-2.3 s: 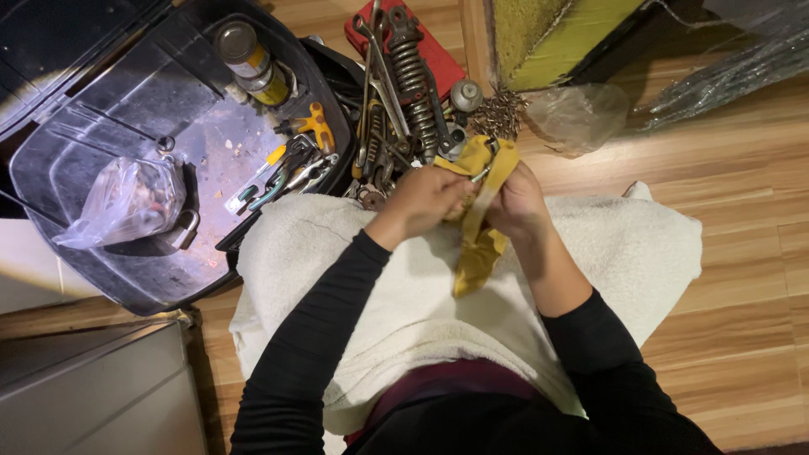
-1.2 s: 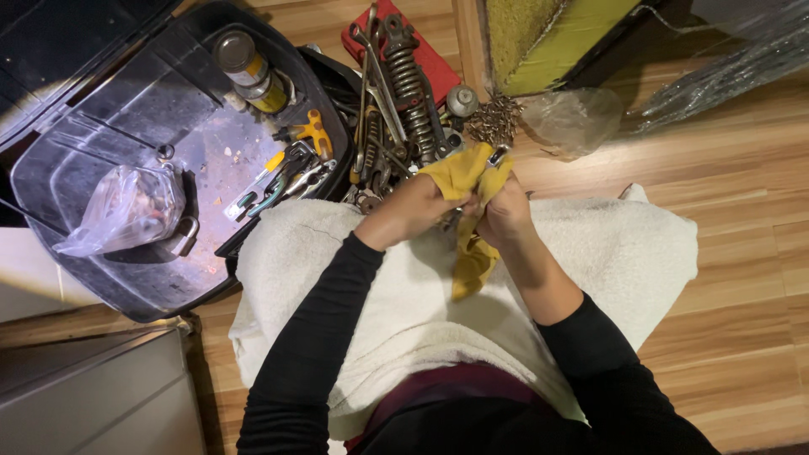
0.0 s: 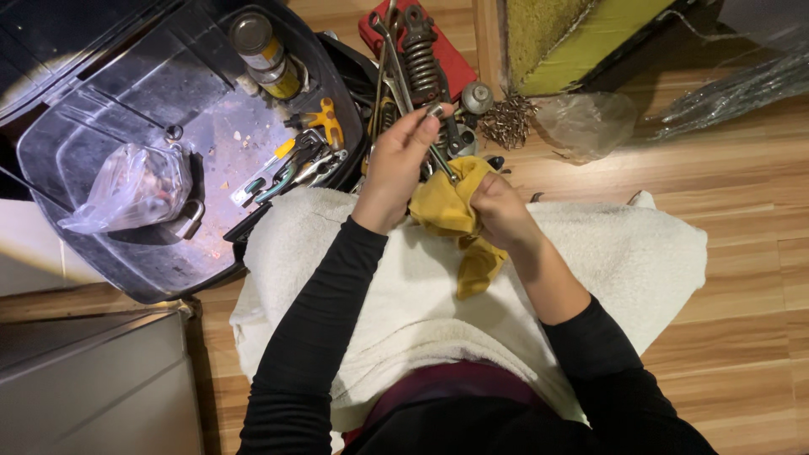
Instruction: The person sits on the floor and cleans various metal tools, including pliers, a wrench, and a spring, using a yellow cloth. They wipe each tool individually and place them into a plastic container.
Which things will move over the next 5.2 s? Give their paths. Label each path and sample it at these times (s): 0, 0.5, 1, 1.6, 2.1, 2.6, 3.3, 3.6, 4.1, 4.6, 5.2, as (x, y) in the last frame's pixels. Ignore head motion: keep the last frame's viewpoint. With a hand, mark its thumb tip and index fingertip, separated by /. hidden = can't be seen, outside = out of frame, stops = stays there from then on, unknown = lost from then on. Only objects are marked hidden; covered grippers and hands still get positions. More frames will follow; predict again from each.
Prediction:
yellow cloth: (460, 215) (456, 219) (442, 216) (418, 202) (428, 211) (451, 216) (458, 212) (456, 215) (456, 211) (476, 184) (462, 203)
small bent socket wrench: (437, 149) (433, 153) (290, 131) (327, 148) (314, 158) hidden hidden hidden hidden hidden hidden
large combination wrench: (380, 78) (380, 78) (380, 78) (380, 78) (380, 78) (380, 78) (382, 73) (379, 77) (367, 63) (411, 83) (503, 167)
left hand: (434, 120)/(448, 109) (435, 144)/(445, 125) (299, 131)/(296, 120) (318, 152)/(314, 150) (313, 133)/(302, 126) (377, 97)/(378, 96) (380, 92)/(371, 85) (377, 93)/(378, 98) (376, 73)/(368, 84) (409, 132)/(417, 117) (474, 222)/(482, 207)
right hand: (459, 188)/(445, 173) (447, 193)/(431, 190) (445, 221)/(454, 213) (431, 210)/(429, 194) (440, 220)/(433, 204) (488, 199)/(469, 190) (489, 193)/(480, 181) (483, 197)/(477, 185) (480, 189)/(472, 181) (505, 163)/(489, 140) (495, 162)/(482, 165)

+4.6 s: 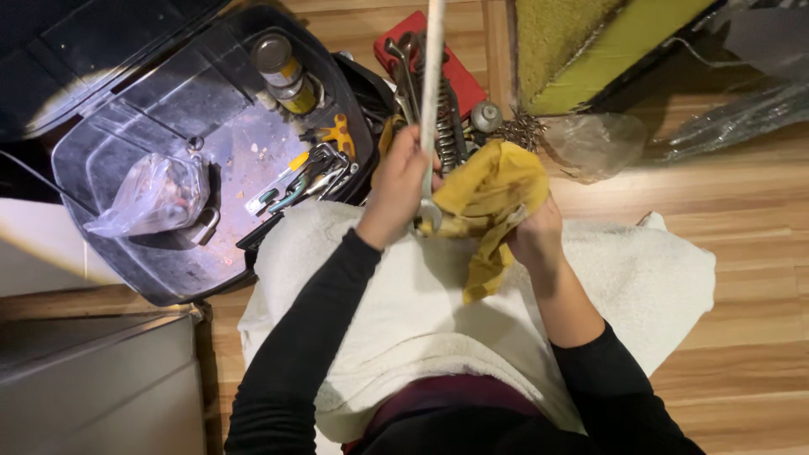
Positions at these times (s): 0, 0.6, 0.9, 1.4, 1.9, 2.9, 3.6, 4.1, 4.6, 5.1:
yellow cloth: (490, 205) (475, 223) (489, 206) (493, 205) (476, 212) (456, 234) (459, 235) (474, 230) (462, 243) (466, 241)
large combination wrench: (430, 107) (518, 188) (522, 181) (523, 182) (513, 175) (465, 187) (432, 142) (450, 121) (433, 116) (434, 115)
left hand: (427, 154)/(434, 140) (488, 242)/(496, 227) (483, 235)/(497, 215) (481, 232)/(497, 213) (479, 224)/(488, 210) (465, 135)/(480, 136) (421, 105)/(428, 85) (452, 132)/(463, 114) (437, 120)/(444, 100) (439, 124)/(445, 103)
right hand: (519, 186)/(504, 163) (509, 184)/(497, 186) (529, 173)/(511, 170) (526, 173)/(521, 165) (504, 187)/(497, 175) (465, 208)/(449, 209) (462, 210)/(455, 215) (488, 189)/(464, 194) (459, 228)/(448, 230) (478, 213)/(461, 218)

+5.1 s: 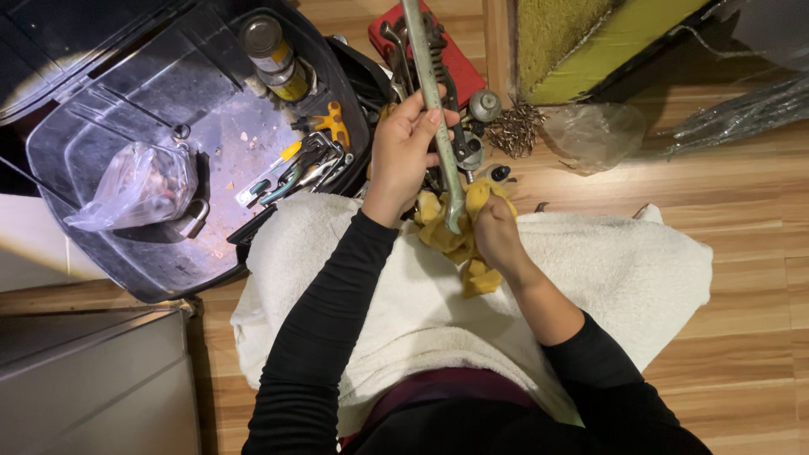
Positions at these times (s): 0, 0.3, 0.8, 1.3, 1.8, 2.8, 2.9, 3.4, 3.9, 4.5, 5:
yellow cloth: (463, 231) (460, 233) (471, 222) (484, 208) (507, 198) (510, 191) (507, 200) (449, 276) stops
large combination wrench: (431, 101) (430, 99) (426, 99) (419, 99) (527, 187) (521, 192) (508, 185) (336, 104) (252, 143) (265, 150) (271, 155)
left hand: (438, 111)/(444, 88) (436, 108)/(441, 87) (431, 108)/(429, 98) (425, 111)/(423, 98) (508, 201)/(509, 193) (508, 204)/(510, 196) (497, 197)/(501, 188) (304, 139)/(315, 128) (225, 159)/(227, 150) (262, 149)/(264, 142) (274, 155)/(278, 154)
right hand: (475, 203)/(457, 208) (459, 217)/(449, 212) (493, 191)/(471, 191) (495, 216)/(484, 184) (542, 159)/(531, 151) (564, 151)/(543, 146) (554, 156)/(532, 151) (420, 346)/(416, 349) (275, 112)/(257, 104) (282, 83)/(263, 79) (291, 88)/(280, 83)

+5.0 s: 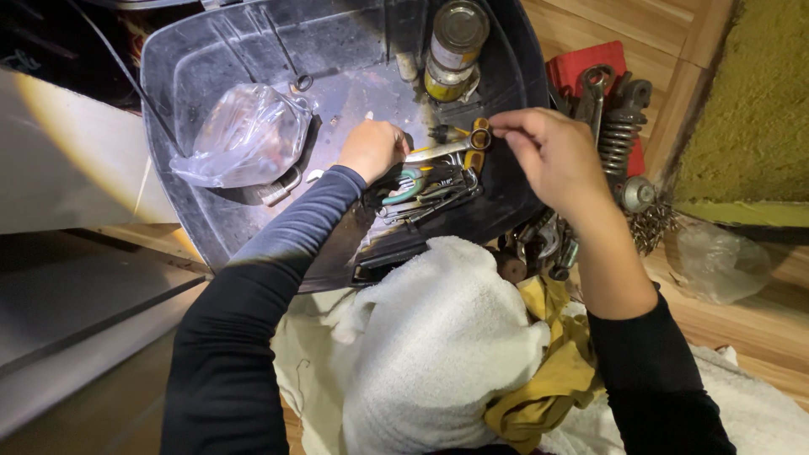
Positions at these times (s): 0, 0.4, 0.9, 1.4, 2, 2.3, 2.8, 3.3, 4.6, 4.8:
small open-ended wrench: hidden hidden hidden hidden hidden (567, 164) (595, 182) (654, 258) (648, 257) (642, 259)
small clear spray bottle with black top: hidden (617, 282) (617, 282) (617, 282) (617, 282) (620, 290) (629, 293) (722, 332) (671, 300) (635, 287)
left hand: (399, 154)/(403, 153) (421, 155)/(423, 145) (672, 235)/(687, 201) (584, 202)/(591, 191) (569, 185)/(567, 178) (572, 180)/(564, 165) (602, 196)/(589, 156) (657, 269)/(678, 221) (656, 245)/(673, 229) (655, 247)/(668, 234)
right hand: (510, 132)/(498, 118) (634, 165)/(622, 147) (721, 278)/(718, 261) (664, 297)/(663, 279) (630, 327)/(668, 265) (620, 324)/(642, 274) (632, 310)/(640, 274) (707, 338)/outside (682, 287)/(691, 265) (645, 276)/(652, 263)

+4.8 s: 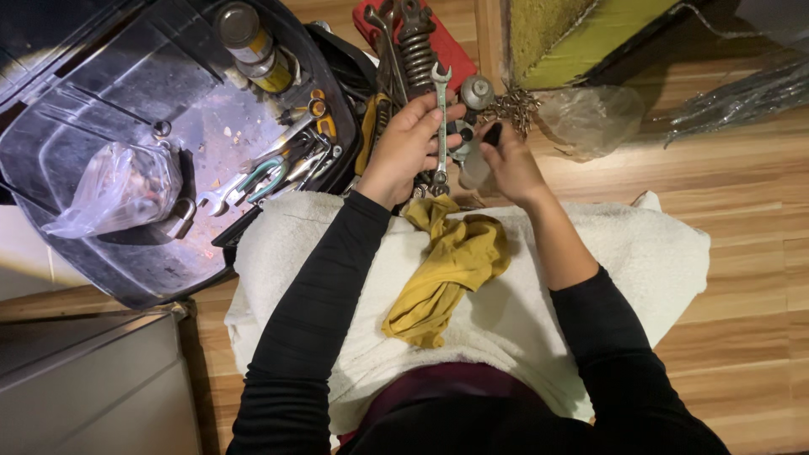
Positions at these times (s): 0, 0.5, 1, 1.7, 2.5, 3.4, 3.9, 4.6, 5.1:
yellow cloth: (446, 269) (446, 269) (446, 269) (446, 265) (479, 193) (471, 213) (472, 210) (451, 208) (455, 211)
small open-ended wrench: (441, 126) (443, 127) (443, 126) (438, 122) (482, 155) (488, 178) (480, 190) (436, 137) (465, 130)
left hand: (437, 111)/(452, 97) (438, 111)/(453, 100) (437, 109)/(454, 99) (431, 105)/(450, 93) (480, 159)/(496, 123) (497, 149)/(503, 143) (482, 134)/(493, 139) (423, 85)/(438, 88) (454, 115)/(458, 110)
right hand: (482, 144)/(484, 131) (483, 163)/(485, 146) (482, 172)/(487, 149) (474, 239)/(459, 231) (504, 161)/(492, 139) (494, 159)/(476, 165) (485, 167)/(468, 176) (458, 185)/(454, 195) (468, 176)/(455, 176)

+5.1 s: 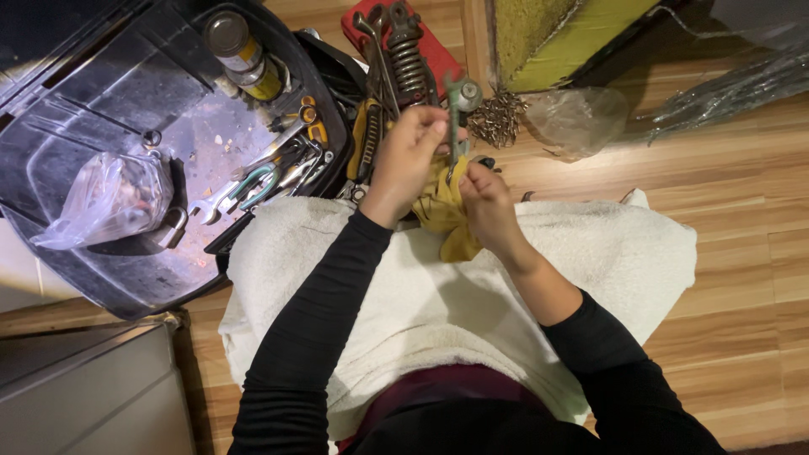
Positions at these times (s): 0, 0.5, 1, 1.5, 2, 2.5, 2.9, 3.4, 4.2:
yellow cloth: (447, 212) (453, 207) (468, 177) (471, 176) (473, 176) (465, 174) (468, 176) (436, 216) (386, 268)
small open-ended wrench: (455, 131) (455, 128) (456, 159) (463, 185) (461, 180) (463, 183) (464, 185) (350, 213) (277, 165)
left hand: (443, 117)/(447, 112) (454, 128)/(465, 116) (448, 167)/(459, 166) (461, 193)/(465, 194) (458, 185)/(461, 190) (461, 181)/(465, 188) (460, 197)/(470, 193) (342, 218)/(361, 211) (273, 172)/(275, 162)
right hand: (459, 177)/(446, 178) (470, 166)/(453, 166) (486, 158)/(469, 140) (489, 162)/(482, 157) (482, 167)/(476, 155) (473, 168)/(471, 156) (484, 159)/(469, 155) (450, 231)/(447, 229) (355, 134)/(346, 131)

